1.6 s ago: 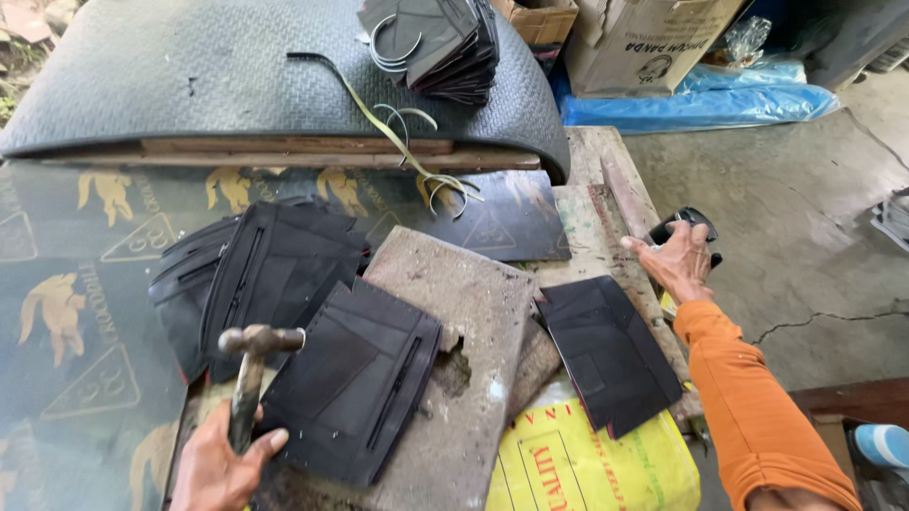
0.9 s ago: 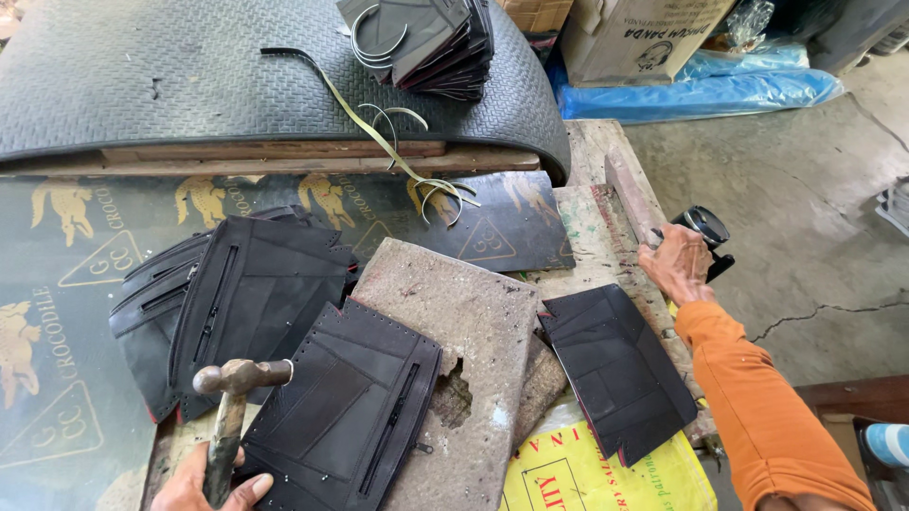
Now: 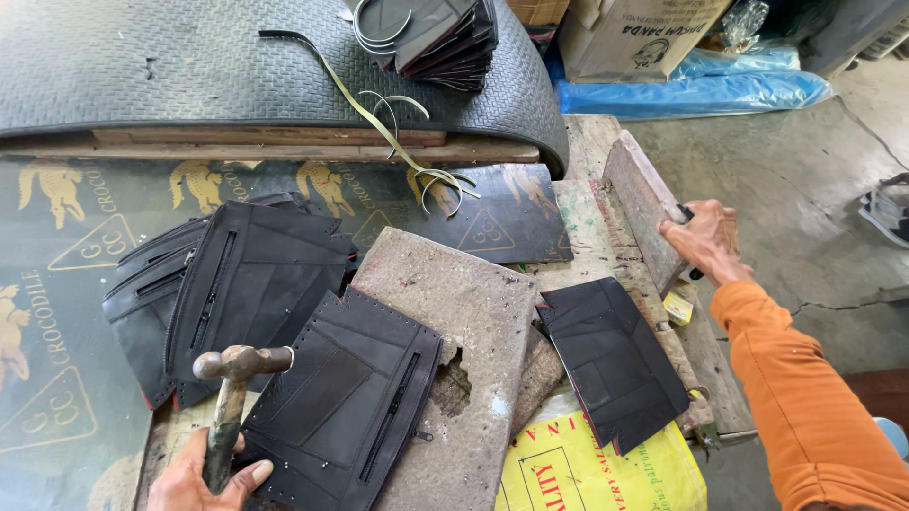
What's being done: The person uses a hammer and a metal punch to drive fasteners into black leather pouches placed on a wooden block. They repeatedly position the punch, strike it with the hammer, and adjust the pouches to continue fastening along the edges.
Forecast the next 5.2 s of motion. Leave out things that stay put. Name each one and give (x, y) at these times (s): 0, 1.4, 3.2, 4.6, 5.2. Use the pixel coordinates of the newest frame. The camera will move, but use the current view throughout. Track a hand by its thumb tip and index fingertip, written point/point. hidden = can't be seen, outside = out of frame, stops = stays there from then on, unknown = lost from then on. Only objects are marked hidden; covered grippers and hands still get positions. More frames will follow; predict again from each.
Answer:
ball-peen hammer: (227, 412) (233, 409) (182, 478) outside outside
thin metal punch: (685, 214) (551, 214) hidden outside outside
small square pinkish block: (646, 210) (495, 168) (408, 369) stops
left hand: (271, 459)/(235, 439) (268, 457)/(236, 444) outside/(187, 508) outside outside
right hand: (662, 223)/(675, 223) (550, 218)/(561, 210) unknown

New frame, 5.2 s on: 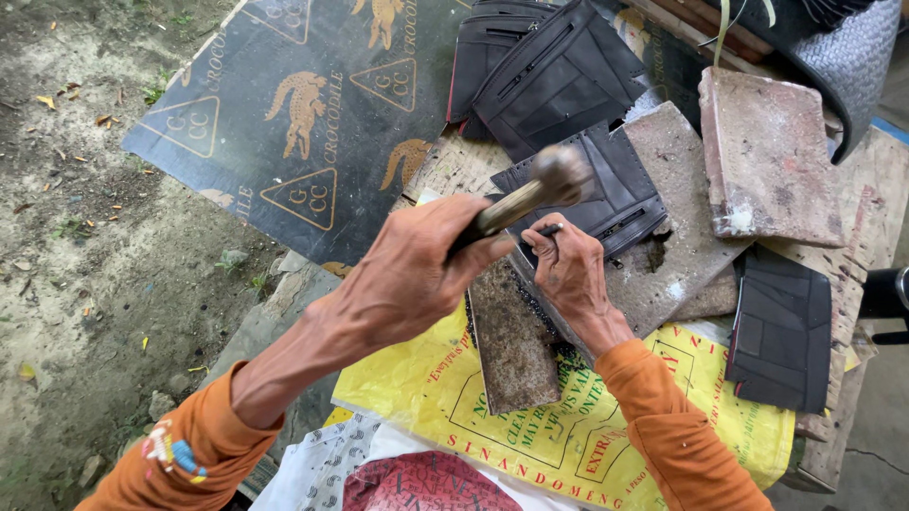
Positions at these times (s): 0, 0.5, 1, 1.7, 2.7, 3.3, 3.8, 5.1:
ball-peen hammer: (497, 216) (604, 139) (502, 214) (592, 164) (504, 216) (575, 178) (491, 195) (490, 190)
thin metal punch: (541, 236) (548, 234) (555, 233) (556, 239) (564, 241) (549, 248) (581, 240) (734, 224)
left hand: (501, 251)/(478, 237) (576, 212)/(553, 188) (502, 242)/(463, 232) (570, 218)/(548, 201) (505, 242)/(467, 231) (556, 229)/(527, 218) (507, 227)/(478, 205) (504, 217)/(490, 199)
right hand: (532, 230)/(539, 233) (540, 238)/(538, 232) (545, 228)/(546, 231) (539, 238)/(542, 235) (549, 239)/(553, 244) (538, 249)/(545, 248) (575, 230)/(569, 247) (746, 210)/(722, 219)

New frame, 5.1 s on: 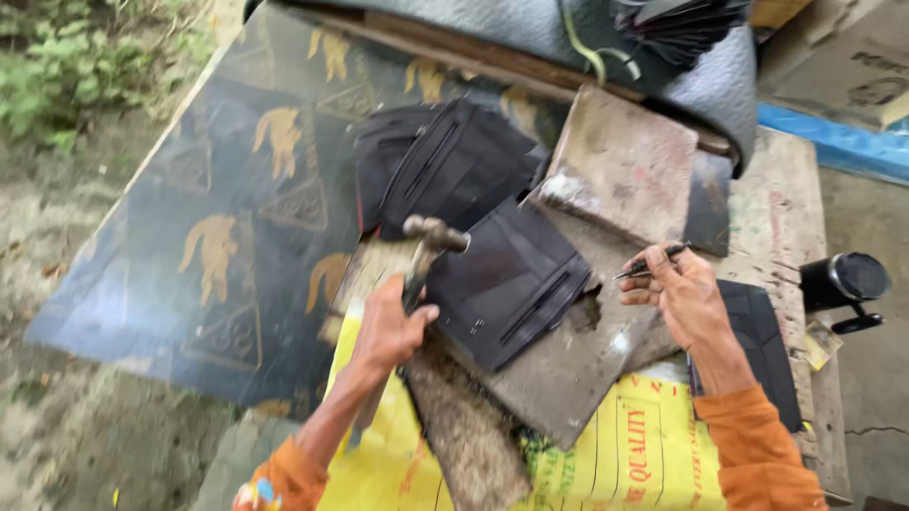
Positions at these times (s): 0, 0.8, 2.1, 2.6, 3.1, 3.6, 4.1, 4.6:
ball-peen hammer: (413, 284) (391, 256) (421, 320) (428, 289) (408, 330) stops
thin metal punch: (650, 263) (481, 334) (476, 328) (476, 326) (491, 331) (488, 330) (480, 339) (480, 339)
left hand: (432, 306)/(415, 291) (408, 280)/(387, 264) (427, 361)/(406, 355) (434, 344)/(413, 327) (409, 352)/(383, 353) stops
right hand: (656, 248)/(639, 259) (471, 331)/(471, 335) (463, 330)/(477, 332) (468, 333)/(469, 320) (480, 330)/(483, 337) (478, 329)/(482, 336) (466, 342)/(479, 343) (469, 340)/(479, 340)

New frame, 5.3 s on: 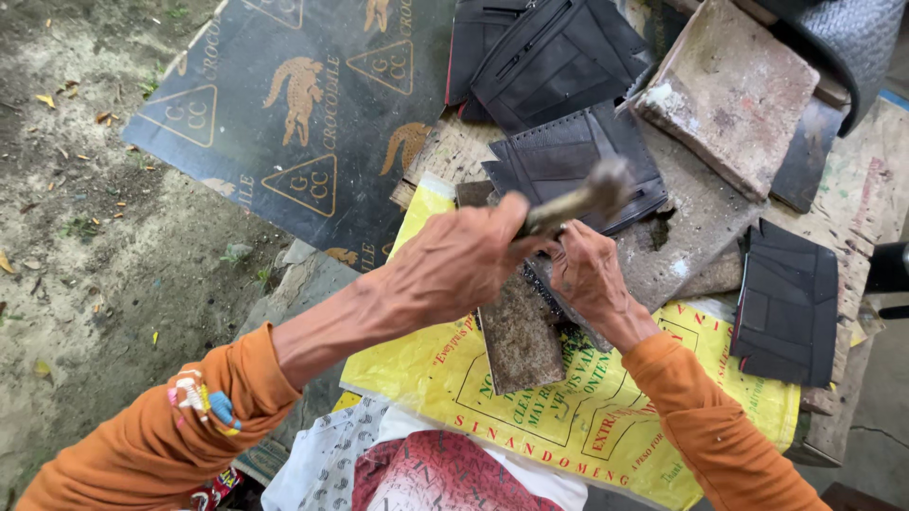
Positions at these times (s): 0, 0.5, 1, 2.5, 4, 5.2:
ball-peen hammer: (543, 216) (532, 215) (457, 211) (500, 128) (427, 175) (427, 175)
thin metal punch: (555, 234) (552, 237) (557, 229) (647, 241) hidden hidden
black leather zip pouch: (579, 165) (579, 165) (579, 165) (579, 165) (564, 211) (568, 219)
left hand: (539, 239)/(509, 224) (537, 228)/(506, 215) (456, 235)/(431, 230) (563, 189)/(563, 131) (448, 87)/(524, 129) (532, 168)/(533, 163)
right hand: (545, 236)/(544, 226) (542, 234)/(548, 231) (549, 231)/(558, 238) (664, 233)/(643, 233) (677, 220)/(654, 215) (689, 223)/(649, 213)

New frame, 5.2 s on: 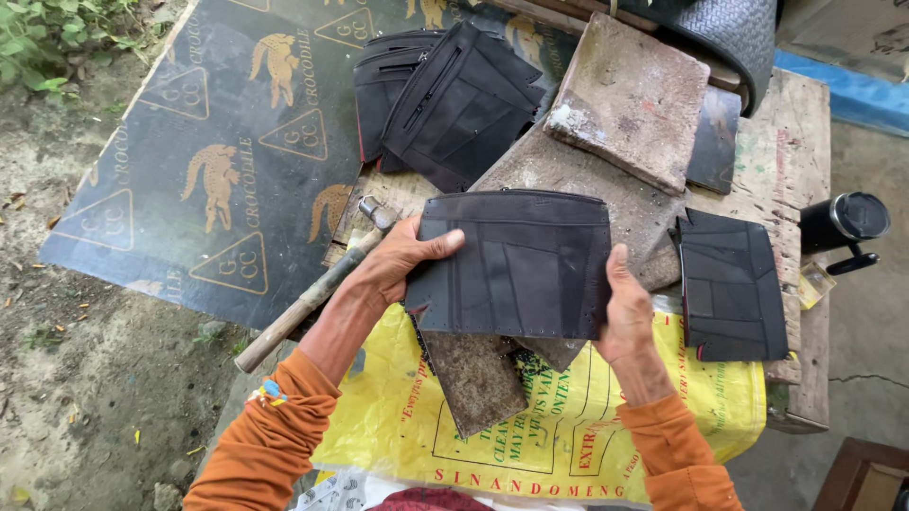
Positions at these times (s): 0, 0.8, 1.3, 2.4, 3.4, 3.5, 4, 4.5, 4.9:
thin metal punch: hidden hidden (845, 372) (677, 290) (601, 295) (601, 294) (603, 292) (514, 257) (478, 250)
black leather zip pouch: (511, 264) (808, 293) (757, 311) stops
black leather zip pouch: (459, 105) (459, 105) (480, 99) (528, 248) (527, 240) (526, 239) (525, 242) (530, 227) (529, 226)
left hand: (457, 232)/(463, 221) (456, 169)/(435, 137) (440, 108)/(414, 91) (463, 247)/(462, 229) (462, 250)/(473, 222) (462, 252)/(473, 223) (459, 252)/(475, 226) (461, 253)/(477, 229) (443, 242)/(457, 220)
right hand: (620, 250)/(584, 246) (792, 347)/(807, 342) (803, 349)/(804, 359) (654, 282)/(661, 282) (593, 289)/(590, 291) (593, 289)/(590, 290) (596, 287)/(595, 288) (512, 252)/(507, 255) (473, 245)/(472, 254)

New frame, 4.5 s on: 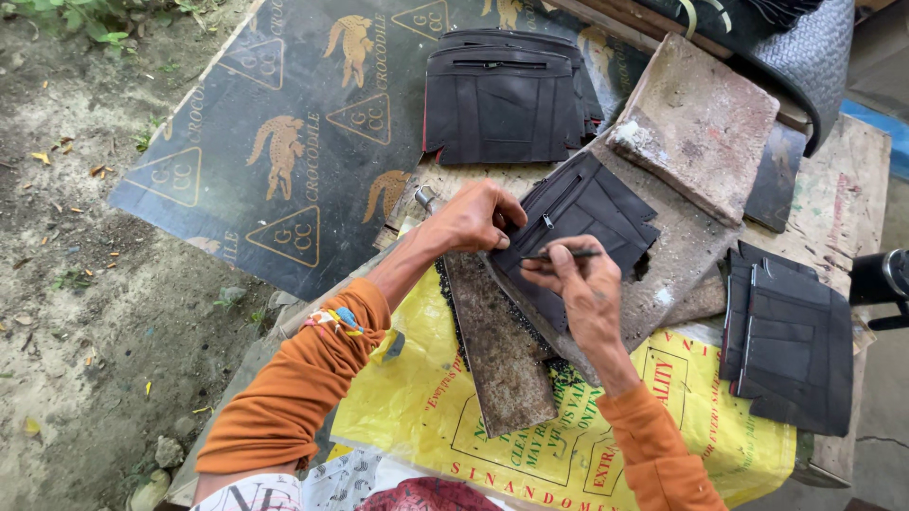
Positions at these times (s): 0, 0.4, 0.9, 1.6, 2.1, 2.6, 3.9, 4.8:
ball-peen hammer: (362, 270) (362, 270) (391, 248) (451, 202) (520, 181) (537, 187) (475, 207) (542, 123)
thin metal punch: (562, 254) (526, 243) (527, 236) (528, 237) (523, 231) (520, 234) (531, 240) (531, 240)
left hand: (504, 244)/(523, 222) (490, 230)/(506, 210) (407, 259)/(392, 247) (460, 224)/(437, 224) (513, 218)/(483, 212) (532, 201)/(502, 192) (478, 226)/(438, 224) (539, 197)/(522, 192)
right hand: (561, 249)/(555, 251) (522, 236)/(519, 246) (520, 236)/(518, 243) (526, 235)/(516, 243) (523, 235)/(517, 242) (523, 244)/(514, 242) stops

